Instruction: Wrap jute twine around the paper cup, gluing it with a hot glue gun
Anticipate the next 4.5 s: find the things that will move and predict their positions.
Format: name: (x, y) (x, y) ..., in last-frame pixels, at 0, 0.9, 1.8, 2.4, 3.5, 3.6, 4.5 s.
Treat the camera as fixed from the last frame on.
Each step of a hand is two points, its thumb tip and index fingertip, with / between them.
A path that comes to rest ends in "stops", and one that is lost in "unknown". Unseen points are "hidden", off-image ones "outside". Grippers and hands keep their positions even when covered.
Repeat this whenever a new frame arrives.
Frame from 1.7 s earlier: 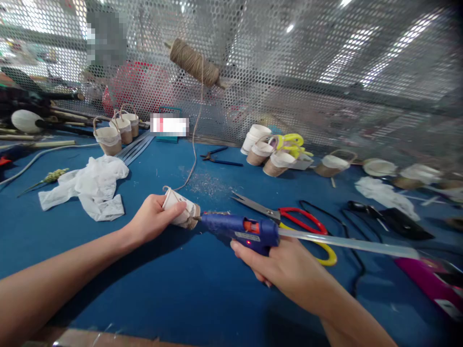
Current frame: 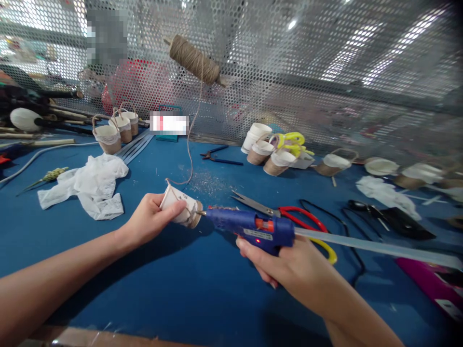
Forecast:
blue hot glue gun: (253, 227) (258, 225) (252, 233) (263, 226) (268, 222) (267, 223) (252, 236)
left hand: (186, 202)/(188, 214) (187, 207)/(190, 217) (186, 202)/(188, 214) (186, 210)/(190, 219) (187, 221)/(185, 232) (187, 224)/(182, 237) (184, 204)/(188, 213)
right hand: (237, 240)/(251, 262) (239, 238)/(255, 261) (237, 249)/(250, 269) (244, 236)/(257, 258) (248, 234)/(262, 260) (248, 234)/(260, 257) (236, 250)/(252, 265)

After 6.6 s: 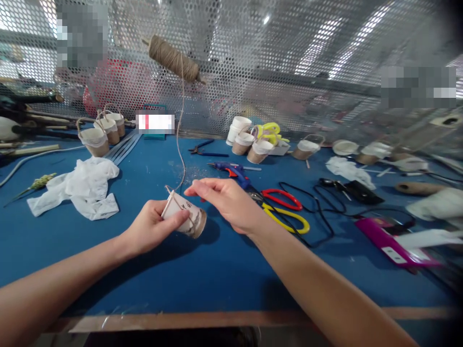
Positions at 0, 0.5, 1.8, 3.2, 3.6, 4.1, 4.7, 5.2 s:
white printed paper cup: (185, 215) (187, 219) (188, 220) (179, 208) (177, 206) (179, 204) stops
strand of jute twine: (183, 169) (186, 169) (195, 172) (187, 173) (186, 174) (185, 171) stops
left hand: (187, 212)/(186, 223) (189, 215)/(187, 228) (192, 221)/(191, 236) (183, 196)/(185, 204) (181, 192)/(183, 201) (182, 199)/(187, 207) (184, 212)/(187, 217) (184, 213)/(188, 216)
right hand: (190, 183)/(185, 196) (187, 189)/(183, 195) (204, 187)/(203, 193) (201, 188)/(202, 194) (206, 187)/(206, 184) (203, 199)/(204, 205) (199, 208)/(204, 211) (203, 201)/(205, 208)

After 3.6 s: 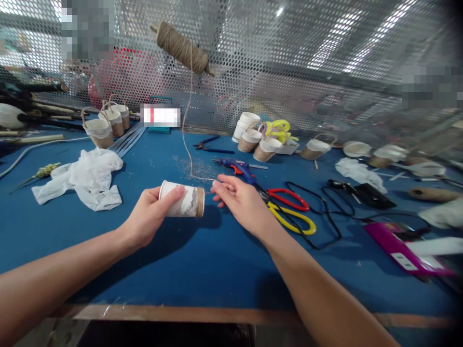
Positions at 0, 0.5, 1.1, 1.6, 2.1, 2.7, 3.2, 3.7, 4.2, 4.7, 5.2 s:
white printed paper cup: (182, 200) (184, 198) (186, 199) (187, 198) (186, 201) (193, 223) (187, 211) (179, 196) stops
blue hot glue gun: (237, 168) (237, 168) (237, 168) (237, 168) (237, 168) (237, 168) (237, 168) (240, 161) (237, 192) (235, 199) (232, 205)
strand of jute twine: (192, 169) (192, 165) (192, 164) (193, 163) (193, 163) (189, 170) (183, 149) stops
left hand: (187, 186)/(189, 196) (187, 194)/(192, 202) (189, 206)/(192, 213) (189, 208)/(193, 212) (192, 193)/(197, 199) (202, 218)/(200, 233) (196, 205)/(194, 218) (185, 189)/(184, 203) (182, 184)/(181, 196) (183, 187)/(183, 194) (185, 186)/(184, 198)
right hand: (212, 183)/(212, 180) (209, 195)/(210, 201) (205, 203)/(210, 207) (209, 197)/(211, 204) (206, 199)/(209, 205) (193, 206)/(190, 202) (242, 156)/(236, 161) (238, 162)/(238, 162) (227, 206)/(231, 213) unknown

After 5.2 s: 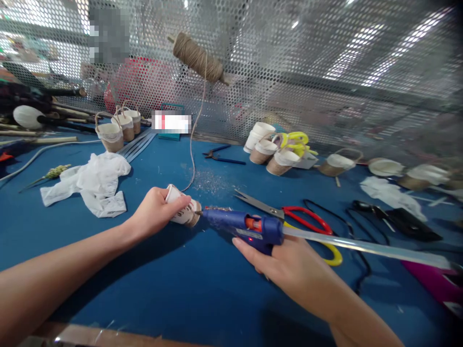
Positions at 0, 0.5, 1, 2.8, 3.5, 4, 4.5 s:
blue hot glue gun: (245, 226) (246, 224) (251, 226) (266, 224) (261, 226) (266, 224) (261, 226)
left hand: (192, 197)/(189, 211) (192, 200)/(192, 208) (193, 202)/(192, 212) (193, 208)/(191, 221) (193, 205)/(193, 217) (192, 200)/(192, 213) (193, 202)/(193, 213)
right hand: (241, 235)/(236, 239) (240, 233)/(236, 238) (243, 239)/(239, 245) (262, 242)/(247, 251) (270, 239)/(243, 245) (268, 240)/(240, 245) (271, 243)/(238, 240)

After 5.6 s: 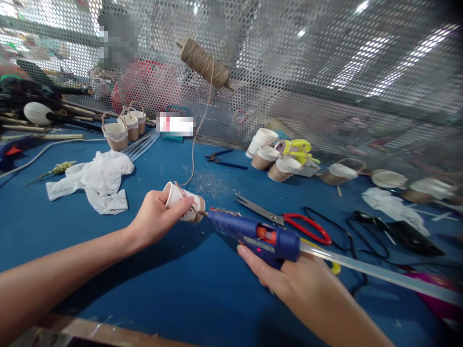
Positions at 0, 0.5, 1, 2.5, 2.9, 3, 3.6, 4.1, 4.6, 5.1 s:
white printed paper cup: (185, 202) (186, 202) (188, 208) (189, 209) (187, 207) (188, 207) (190, 211) (188, 209) (187, 207) (184, 206)
blue hot glue gun: (255, 234) (263, 233) (270, 230) (270, 230) (269, 232) (273, 231) (271, 228) (273, 230) (274, 224) (268, 174)
left hand: (193, 200)/(193, 212) (193, 202)/(191, 217) (193, 216)/(180, 232) (194, 216)/(180, 230) (192, 211)/(185, 225) (193, 213)/(181, 229) (195, 220)/(183, 235) (194, 217)/(181, 231) (192, 210)/(186, 224) (191, 203)/(185, 216)
right hand: (267, 252)/(232, 246) (270, 248)/(240, 250) (257, 239)/(258, 264) (250, 244)/(270, 280) (251, 249)/(273, 283) (251, 246)/(267, 276) (251, 241)/(269, 273) (252, 244)/(268, 272) (254, 235)/(258, 250) (263, 178)/(264, 191)

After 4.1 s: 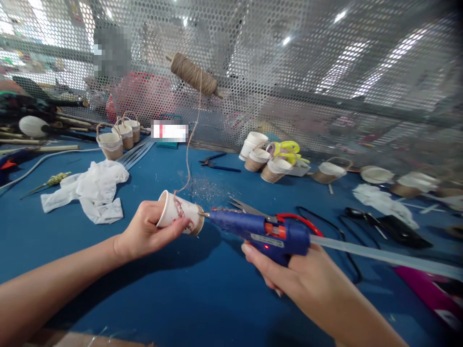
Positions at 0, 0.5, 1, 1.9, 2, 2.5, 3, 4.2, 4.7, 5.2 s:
white printed paper cup: (181, 214) (180, 212) (177, 211) (188, 232) (188, 234) (187, 234) (187, 233) (186, 232) (183, 225) (180, 216)
blue hot glue gun: (263, 230) (263, 224) (259, 176) (250, 192) stops
strand of jute twine: (187, 165) (187, 165) (187, 165) (192, 166) (187, 169) (203, 166) (202, 166) (196, 173) (194, 174) (189, 176)
left hand: (186, 221)/(175, 236) (185, 215)/(180, 229) (184, 208)/(179, 221) (195, 241)/(184, 255) (195, 239)/(186, 253) (196, 228)/(196, 239) (197, 226)/(197, 238) (192, 232)/(184, 250) (189, 218)/(189, 229) (185, 204)/(189, 216)
right hand: (243, 245)/(259, 272) (243, 236)/(249, 251) (254, 180)/(256, 193) (188, 202)/(185, 204) (194, 199)/(192, 204) (217, 190)/(221, 191) (218, 191)/(222, 192) (199, 207)/(203, 209) (199, 206)/(201, 209) (197, 224)/(199, 224)

